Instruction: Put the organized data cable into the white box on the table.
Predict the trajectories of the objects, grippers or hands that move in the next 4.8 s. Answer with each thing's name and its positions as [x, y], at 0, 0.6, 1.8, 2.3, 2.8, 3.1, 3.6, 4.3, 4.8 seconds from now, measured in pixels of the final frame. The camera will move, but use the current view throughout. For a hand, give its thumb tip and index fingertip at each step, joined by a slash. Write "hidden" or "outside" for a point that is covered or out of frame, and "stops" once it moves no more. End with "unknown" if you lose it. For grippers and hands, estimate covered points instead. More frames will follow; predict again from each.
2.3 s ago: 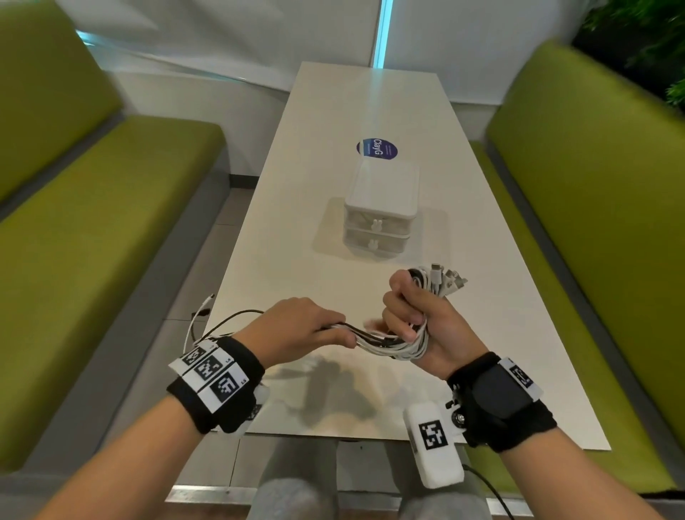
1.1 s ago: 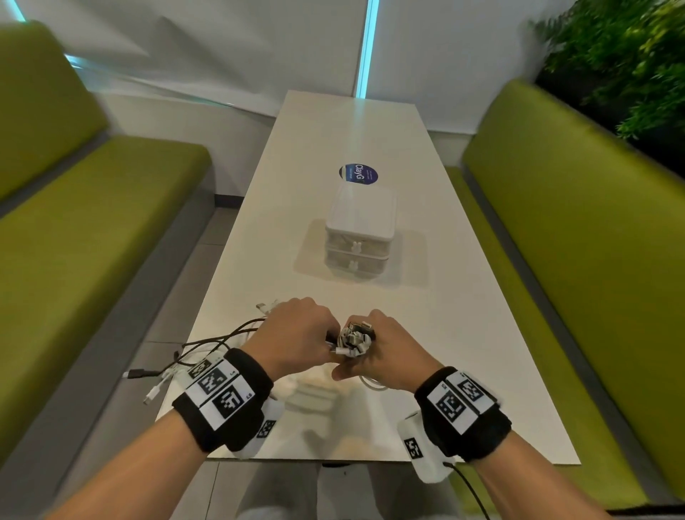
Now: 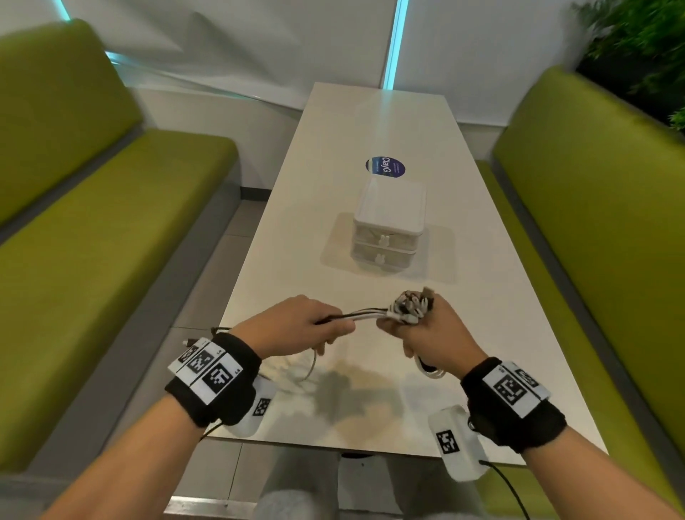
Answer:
left hand: [357, 321]/[332, 341] [336, 329]/[325, 329] [259, 311]/[264, 266] [323, 307]/[309, 321] [217, 291]/[212, 303] [250, 294]/[283, 257] [357, 327]/[332, 330] [335, 351]/[337, 312] [374, 298]/[356, 315]
right hand: [379, 319]/[394, 326] [386, 304]/[404, 317] [383, 310]/[405, 319] [384, 313]/[407, 320] [380, 316]/[404, 320] [365, 319]/[387, 327] [380, 326]/[402, 325] [378, 321]/[399, 328] [383, 294]/[394, 303]

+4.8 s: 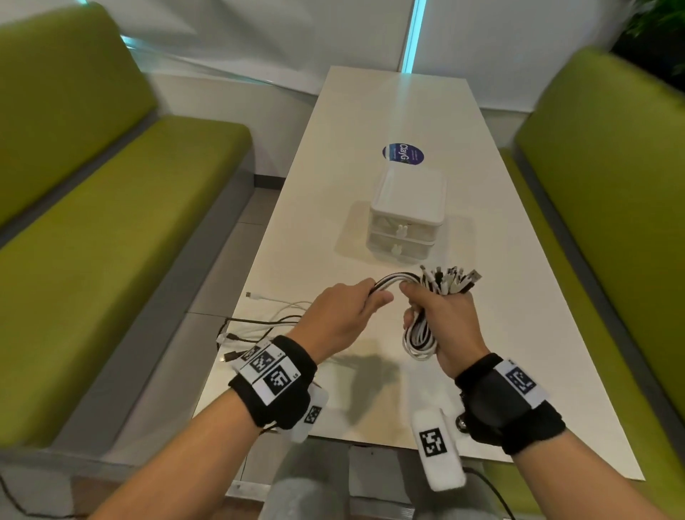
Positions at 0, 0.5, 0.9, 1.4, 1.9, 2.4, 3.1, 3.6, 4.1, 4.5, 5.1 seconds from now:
bundle of black and white data cables: [428, 300] [416, 300] [420, 301] [429, 286] [437, 288] [433, 295] [433, 298] [404, 304] [381, 315] [388, 317] [372, 318]
left hand: [391, 291]/[372, 307] [394, 288]/[384, 321] [398, 332]/[388, 339] [413, 313]/[396, 312] [424, 327]/[414, 268] [419, 324]/[424, 281] [407, 328]/[408, 272] [371, 357]/[350, 354] [371, 343]/[357, 342] [372, 332]/[369, 342] [360, 315]/[339, 319]
right hand: [401, 286]/[412, 296] [390, 277]/[394, 290] [386, 304]/[410, 311] [402, 264]/[412, 271] [410, 264]/[420, 276] [412, 270]/[403, 268] [413, 263]/[418, 270] [376, 304]/[385, 301] [353, 341]/[360, 315] [357, 345]/[352, 280] [353, 345]/[342, 275]

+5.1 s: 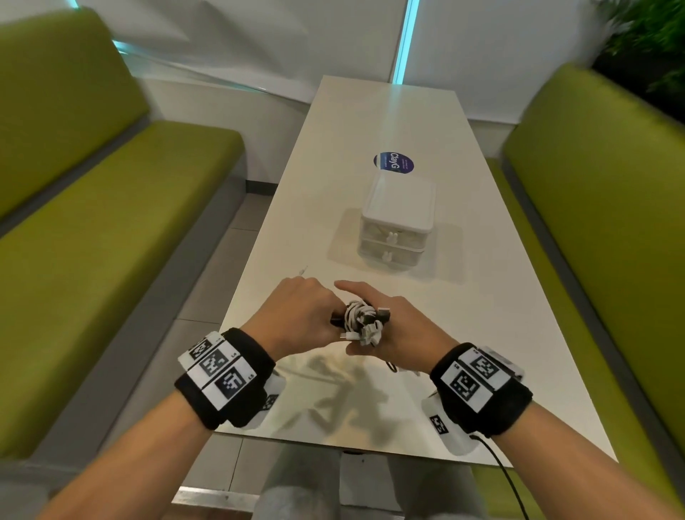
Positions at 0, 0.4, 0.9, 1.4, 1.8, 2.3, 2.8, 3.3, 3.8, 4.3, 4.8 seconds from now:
bundle of black and white data cables: [363, 324] [380, 317] [418, 299] [400, 308] [414, 306] [420, 307] [398, 318] [391, 334] [405, 332] [401, 333] [398, 339]
left hand: [351, 322]/[330, 326] [357, 314]/[338, 325] [353, 295]/[345, 315] [376, 325]/[378, 337] [397, 340]/[395, 348] [402, 350]/[390, 349] [326, 341]/[326, 347] [374, 347]/[354, 332] [360, 308]/[388, 282] [373, 313]/[393, 281] [379, 335]/[382, 301]
right hand: [344, 351]/[333, 281] [378, 320]/[374, 302] [391, 289]/[402, 288] [368, 312]/[391, 289] [388, 311]/[395, 295] [391, 296]/[400, 285] [383, 322]/[383, 304] [364, 328]/[377, 328] [378, 319]/[383, 309] [371, 313]/[369, 308] [364, 354]/[359, 293]

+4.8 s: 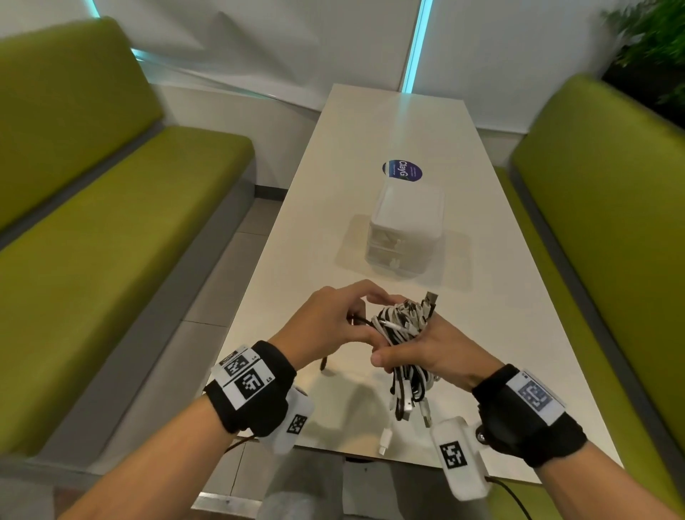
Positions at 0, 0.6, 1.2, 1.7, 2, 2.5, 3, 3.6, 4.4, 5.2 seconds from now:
bundle of black and white data cables: [406, 345] [396, 332] [407, 316] [434, 300] [441, 284] [429, 262] [438, 299] [443, 351] [405, 363] [396, 369]
white plastic drawer box: [406, 227] [406, 227] [406, 227] [406, 227] [406, 227] [408, 221] [405, 247] [407, 286] [397, 286] [395, 281]
left hand: [387, 341]/[391, 307] [363, 303]/[377, 310] [385, 289]/[393, 295] [444, 343]/[428, 341] [446, 320]/[422, 330] [403, 256]/[392, 257] [402, 292]/[392, 289] [408, 386]/[387, 384] [388, 380]/[377, 353] [389, 364]/[379, 322]
right hand: [372, 359]/[368, 299] [371, 337]/[382, 299] [399, 330]/[402, 259] [409, 289]/[421, 272] [418, 281]/[427, 285] [413, 258]/[422, 223] [423, 300]/[422, 254] [429, 353]/[422, 293] [399, 361]/[401, 358] [379, 360]/[376, 354]

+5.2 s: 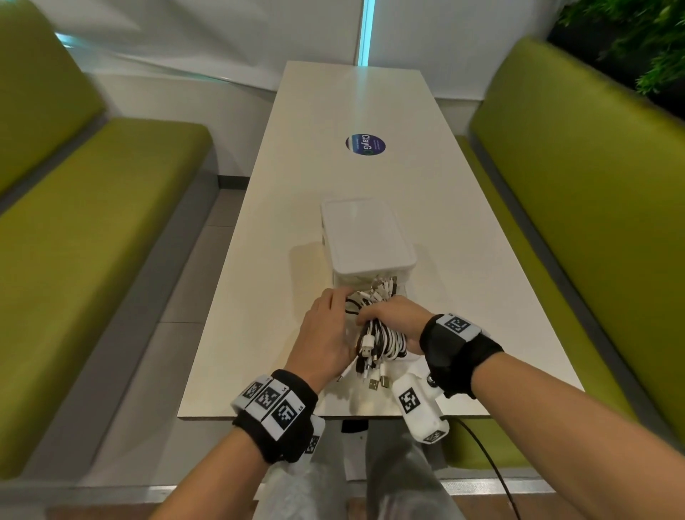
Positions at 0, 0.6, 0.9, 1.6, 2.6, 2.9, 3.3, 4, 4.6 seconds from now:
bundle of black and white data cables: [377, 332] [379, 342] [378, 345] [388, 351] [386, 338] [385, 338] [386, 337] [384, 346] [396, 345]
white plastic drawer box: [366, 249] [366, 249] [366, 249] [366, 249] [356, 248] [355, 246] [355, 246] [351, 247] [348, 249]
left hand: [369, 329]/[356, 291] [357, 347]/[384, 297] [354, 341]/[389, 299] [371, 338]/[393, 305] [362, 353]/[390, 291] [370, 356]/[384, 291] [368, 354]/[386, 298] [370, 354]/[385, 290] [391, 347]/[392, 296]
right hand: [359, 326]/[356, 322] [367, 317]/[364, 316] [354, 319]/[365, 311] [377, 339]/[379, 340] [374, 312]/[359, 305] [366, 316]/[366, 300] [365, 318]/[370, 299] [380, 322]/[388, 339] [393, 327]/[388, 328]

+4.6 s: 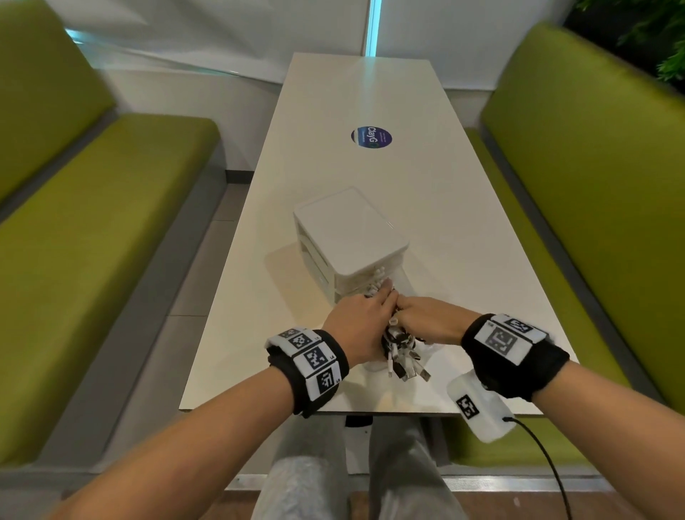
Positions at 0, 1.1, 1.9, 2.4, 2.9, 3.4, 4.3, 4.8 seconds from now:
bundle of black and white data cables: [398, 341] [371, 311] [369, 306] [372, 307] [371, 306] [379, 308] stops
white plastic drawer box: [350, 243] [351, 241] [360, 244] [363, 244] stops
left hand: [393, 343]/[395, 292] [385, 262]/[371, 213] [355, 292]/[374, 234] [355, 296]/[375, 237] [368, 296]/[378, 239] [367, 307]/[378, 265] [360, 323]/[367, 324] [369, 335]/[366, 326]
right hand: [395, 322]/[390, 324] [379, 328]/[390, 282] [367, 309]/[403, 280] [362, 320]/[401, 289] [359, 306]/[387, 297] [385, 348]/[379, 331] [382, 344]/[384, 341] [377, 327]/[394, 342]

